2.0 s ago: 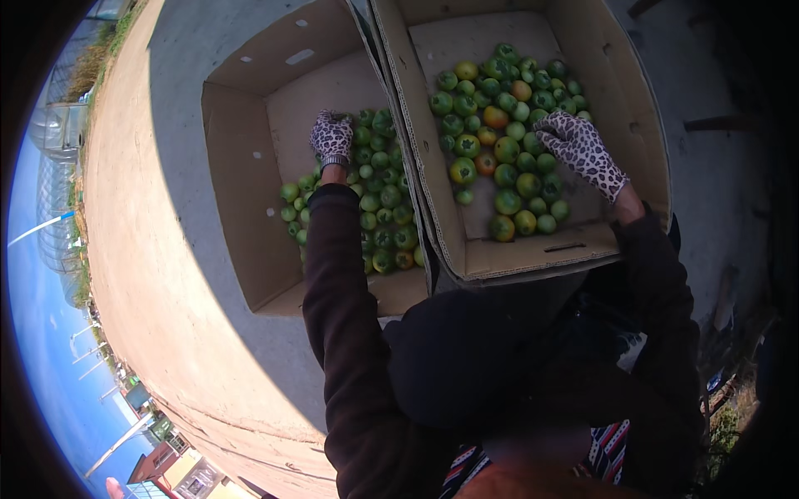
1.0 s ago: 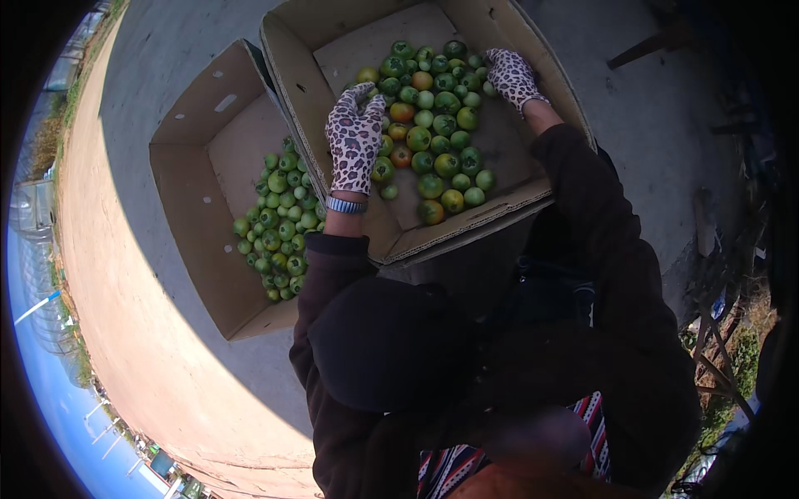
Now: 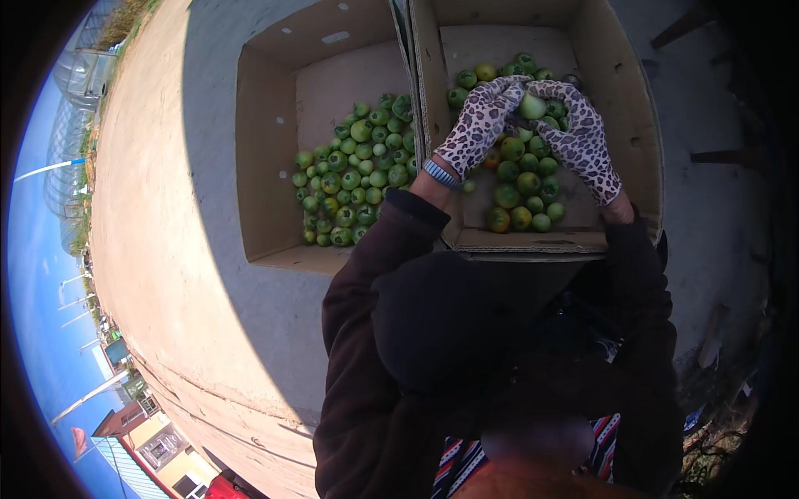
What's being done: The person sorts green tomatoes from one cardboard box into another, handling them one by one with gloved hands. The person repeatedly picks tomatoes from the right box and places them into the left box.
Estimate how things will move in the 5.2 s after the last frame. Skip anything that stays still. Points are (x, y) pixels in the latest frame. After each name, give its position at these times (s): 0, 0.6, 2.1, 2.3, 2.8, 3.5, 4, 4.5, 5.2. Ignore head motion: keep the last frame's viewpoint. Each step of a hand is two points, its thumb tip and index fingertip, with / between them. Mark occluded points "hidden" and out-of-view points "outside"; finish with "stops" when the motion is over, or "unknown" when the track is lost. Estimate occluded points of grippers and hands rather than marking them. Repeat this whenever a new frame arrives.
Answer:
pale green tomato: (533, 106) (367, 37) hidden hidden hidden hidden hidden hidden hidden
left hand: (518, 86)/(526, 81) (353, 43)/(353, 28) (547, 145)/(544, 127) (542, 134)/(537, 114) (521, 92)/(523, 77) (331, 143)/(327, 145) (305, 141)/(303, 141) (525, 119)/(529, 103) (555, 139)/(548, 114)
right hand: (538, 122)/(536, 88) (570, 102)/(566, 81) (577, 115)/(573, 104) (561, 92)/(563, 79) (539, 119)/(533, 95) (559, 120)/(553, 106) (565, 110)/(561, 96) (590, 123)/(587, 112) (552, 131)/(558, 104)

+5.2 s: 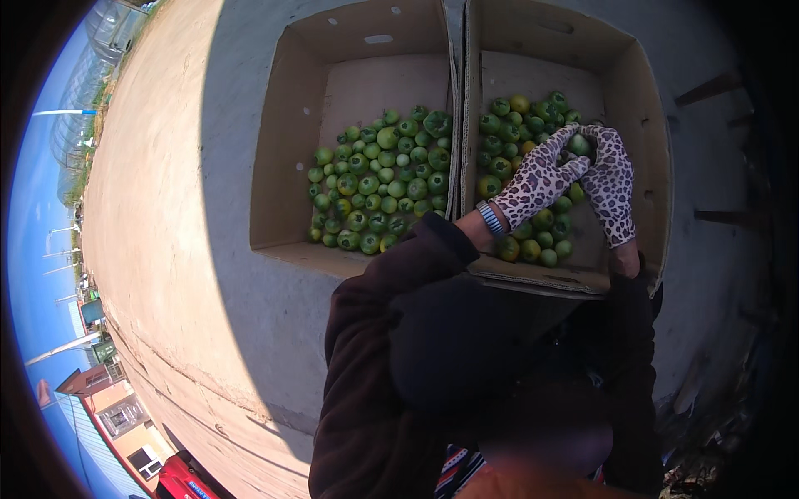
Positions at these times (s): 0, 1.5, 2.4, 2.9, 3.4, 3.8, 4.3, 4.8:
green tomato: hidden hidden hidden (565, 150) (424, 51) (367, 111) hidden hidden
left hand: (580, 162)/(577, 137) (335, 118)/(320, 100) (538, 155)/(538, 143) (562, 159)/(561, 132) (432, 52)/(428, 45) (377, 109)/(361, 103) (384, 116)/(372, 109) (526, 122)/(520, 95)
right hand: (577, 155)/(587, 130) (608, 154)/(610, 143) (583, 169)/(590, 156) (567, 165)/(576, 135) (598, 157)/(599, 139) (591, 165)/(589, 150) (586, 167)/(584, 154) (613, 154)/(613, 142)

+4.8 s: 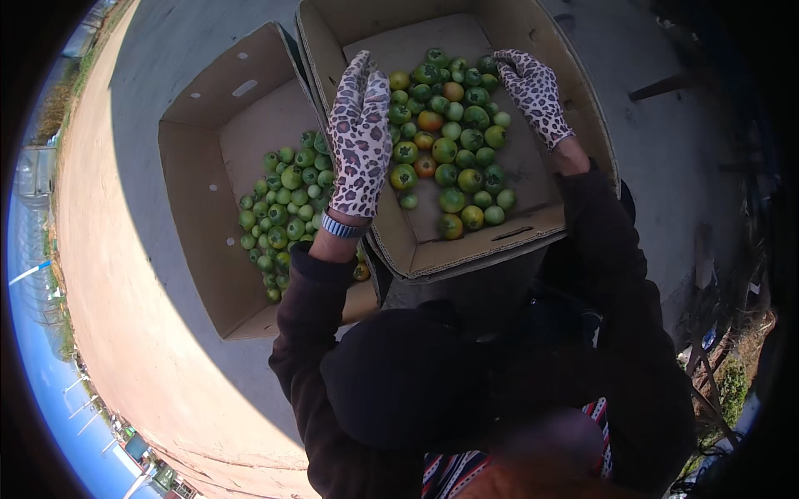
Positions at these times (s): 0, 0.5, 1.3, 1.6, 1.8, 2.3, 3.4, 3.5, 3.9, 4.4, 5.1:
small pale green tomato: (502, 120) (442, 99) (322, 78) (233, 165) (242, 178) hidden hidden hidden hidden hidden hidden
yellowish green tomato: (496, 137) (496, 137) (496, 137) (496, 137) (496, 137) (496, 137) (453, 101) (439, 104) (394, 109) (306, 179) hidden
left hand: (374, 76)/(361, 57) (458, 117)/(454, 107) (315, 78)/(312, 60) (236, 156)/(233, 150) (254, 176)/(245, 171) (258, 183)/(256, 173) (457, 123)/(423, 95) (456, 118)/(423, 87) (401, 110)/(394, 87) (316, 189)/(300, 164) (307, 167)/(287, 149)
right hand: (502, 65)/(497, 54) (498, 127)/(504, 116) (484, 80)/(481, 52) (478, 89)/(469, 75) (474, 97)/(465, 85) (476, 101)/(468, 85) (455, 117)/(453, 78) (442, 125)/(440, 80) (441, 131)/(428, 92) (469, 110)/(459, 88) (471, 96)/(468, 80)

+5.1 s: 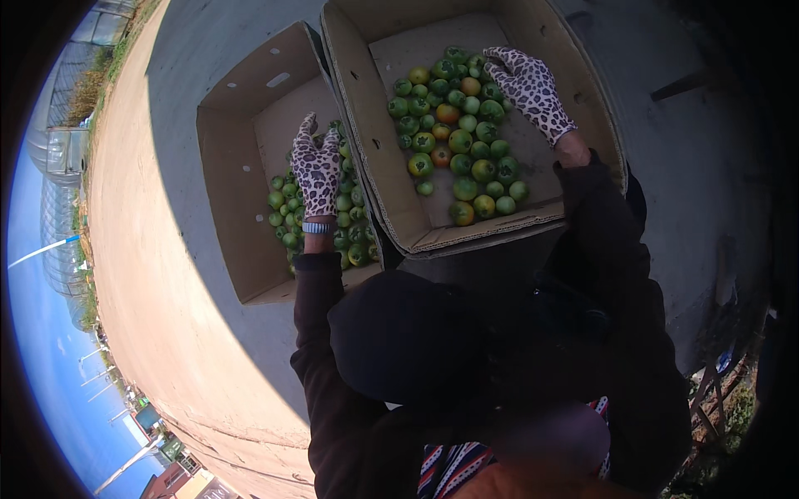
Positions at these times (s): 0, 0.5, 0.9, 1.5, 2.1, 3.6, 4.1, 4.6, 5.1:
left hand: (330, 133)/(311, 116) (417, 134)/(410, 113) (422, 123)/(409, 105) (423, 113)/(393, 93) (361, 168)/(346, 156) (304, 134)/(298, 129) (324, 130)/(325, 102) (317, 145)/(315, 141) (326, 156)/(323, 158)
right hand: (492, 67)/(490, 52) (503, 142)/(501, 125) (491, 134)/(499, 114) (459, 98)/(454, 96) (477, 98)/(482, 89) (521, 167)/(519, 139) (341, 126)/(345, 90) (486, 100)/(485, 89) (482, 120)/(482, 115)

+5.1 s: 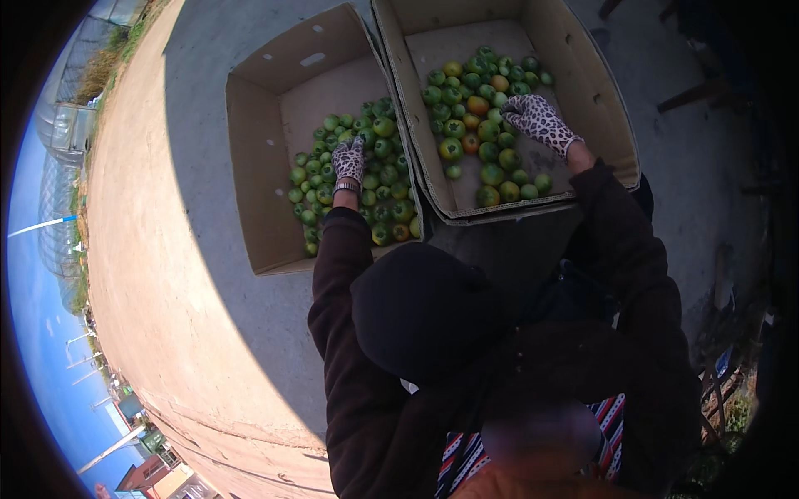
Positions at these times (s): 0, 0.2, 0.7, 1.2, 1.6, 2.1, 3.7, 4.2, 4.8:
green tomato: hidden hidden hidden (518, 107) (408, 84) (347, 134) hidden hidden hidden
left hand: (357, 138)/(352, 140) (366, 135)/(353, 135) (336, 108)/(320, 105) (352, 96)/(346, 88) (407, 99)/(395, 71) (359, 135)/(348, 122) (338, 105)/(337, 103) (388, 102)/(384, 81) (382, 161)/(379, 163)
right hand: (507, 117)/(507, 112) (514, 112)/(514, 107) (514, 124)/(507, 119) (513, 121)/(513, 110) (409, 101)/(419, 67) (525, 106)/(524, 93) (513, 169)/(503, 147) (396, 109)/(391, 71) (516, 116)/(515, 107)

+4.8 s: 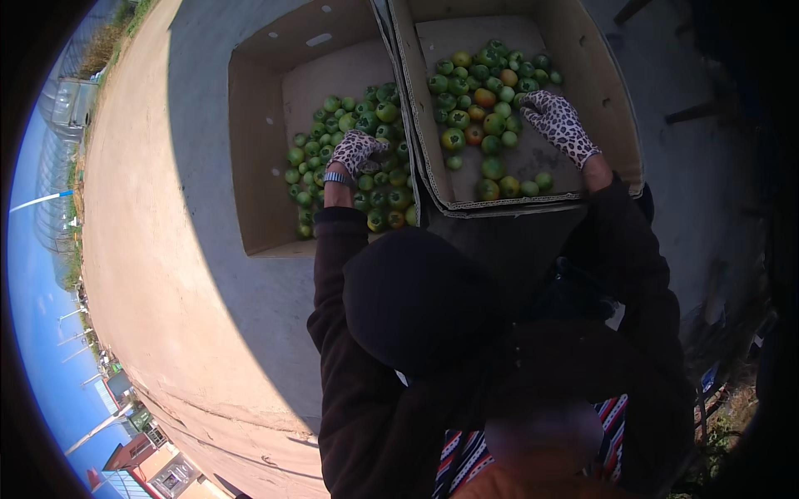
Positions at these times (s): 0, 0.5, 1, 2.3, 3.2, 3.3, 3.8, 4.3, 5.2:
small light green tomato: (556, 77) (556, 77) (556, 77) (556, 77) (556, 77) (556, 77) (556, 77) (475, 89) (337, 133)
left hand: (384, 147)/(380, 148) (388, 149)/(374, 147) (386, 155)/(371, 149) (344, 112)/(352, 86) (378, 167)/(366, 147) (376, 165)/(363, 146) (367, 132)/(355, 124) (368, 130)/(364, 123) (339, 140)/(327, 122)
right hand: (524, 111)/(523, 102) (525, 116)/(525, 111) (534, 120)/(531, 107) (394, 121)/(387, 83) (515, 117)/(518, 111) (515, 116)/(518, 111) (541, 116)/(540, 109) (552, 85)/(546, 69) (439, 106)/(429, 72)

